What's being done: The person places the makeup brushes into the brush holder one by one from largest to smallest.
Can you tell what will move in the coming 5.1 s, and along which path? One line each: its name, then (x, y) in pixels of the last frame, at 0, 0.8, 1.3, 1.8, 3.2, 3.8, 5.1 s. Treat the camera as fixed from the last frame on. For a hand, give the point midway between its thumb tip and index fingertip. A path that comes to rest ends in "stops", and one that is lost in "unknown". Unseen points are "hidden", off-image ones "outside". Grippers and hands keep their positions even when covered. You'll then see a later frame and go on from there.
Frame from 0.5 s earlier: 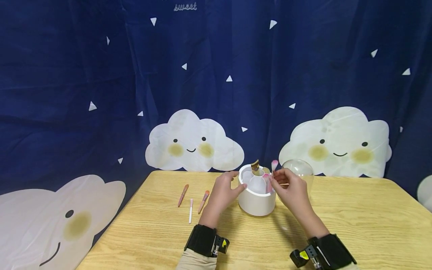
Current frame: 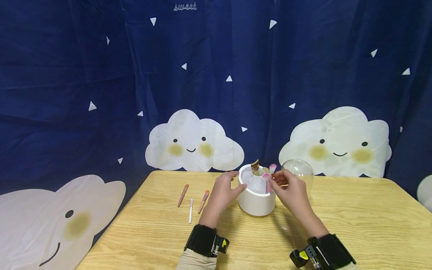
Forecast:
pink-bristled makeup brush: (271, 173) (271, 181) (268, 181) stops
right hand: (273, 179) (274, 180) (273, 179) (271, 183) (277, 182) (271, 189) (274, 186)

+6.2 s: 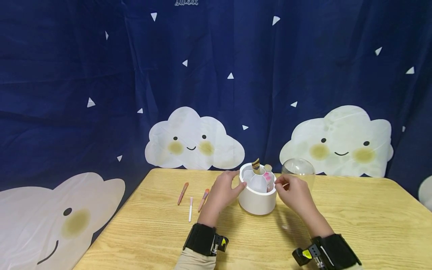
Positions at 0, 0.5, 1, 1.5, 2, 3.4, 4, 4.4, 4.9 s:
left hand: (245, 176) (244, 177) (243, 178) (243, 174) (245, 175) (218, 169) (207, 190) (204, 201) (205, 195)

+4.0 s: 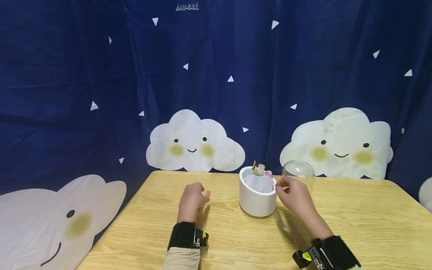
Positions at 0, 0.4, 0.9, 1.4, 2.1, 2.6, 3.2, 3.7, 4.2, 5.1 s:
flat orange-bristled makeup brush: (206, 197) (206, 197) (206, 199) (208, 192) (224, 169) (242, 163) (265, 172) (267, 173) (272, 174) (272, 176)
left hand: (208, 192) (205, 203) (206, 197) (209, 194) (228, 174) (245, 170) (265, 179) (267, 180) (257, 174) (244, 177)

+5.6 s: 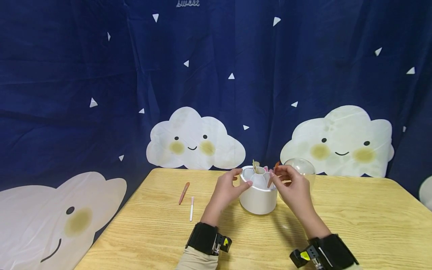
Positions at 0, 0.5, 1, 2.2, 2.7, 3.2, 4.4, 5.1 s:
left hand: (249, 176) (250, 177) (254, 182) (253, 184) (251, 177) (250, 177) (250, 177) (246, 174)
right hand: (275, 172) (273, 175) (273, 177) (272, 179) (272, 180) (272, 182) (273, 179) (274, 179)

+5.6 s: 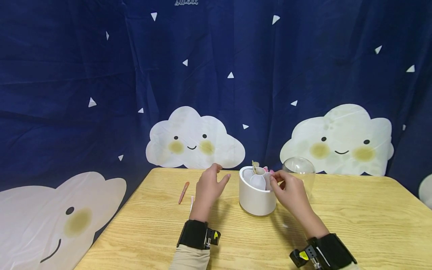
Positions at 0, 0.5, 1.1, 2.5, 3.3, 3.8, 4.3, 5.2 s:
tapered orange makeup brush: (184, 194) (184, 192) (184, 191) (193, 180) (213, 160) (238, 160) (257, 166) (268, 172)
left hand: (227, 172) (200, 182) (184, 193) (193, 187) (215, 170) (238, 171) (257, 179) (265, 185)
right hand: (273, 178) (272, 179) (271, 179) (270, 180) (271, 179) (272, 174) (266, 171) (268, 171)

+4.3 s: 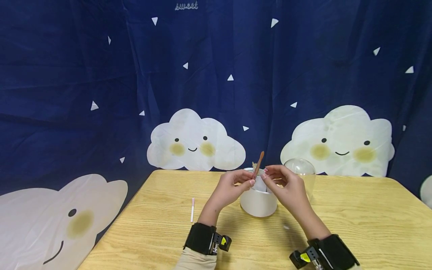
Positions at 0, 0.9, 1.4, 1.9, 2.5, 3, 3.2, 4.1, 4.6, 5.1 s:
tapered orange makeup brush: (257, 167) (267, 173) (269, 174) (276, 172) (275, 175) (273, 178) (272, 178) stops
left hand: (257, 180) (265, 186) (262, 181) (247, 173) (248, 176) stops
right hand: (266, 172) (267, 172) (270, 171) (277, 168) (276, 172) (274, 175) (273, 176) (273, 180) stops

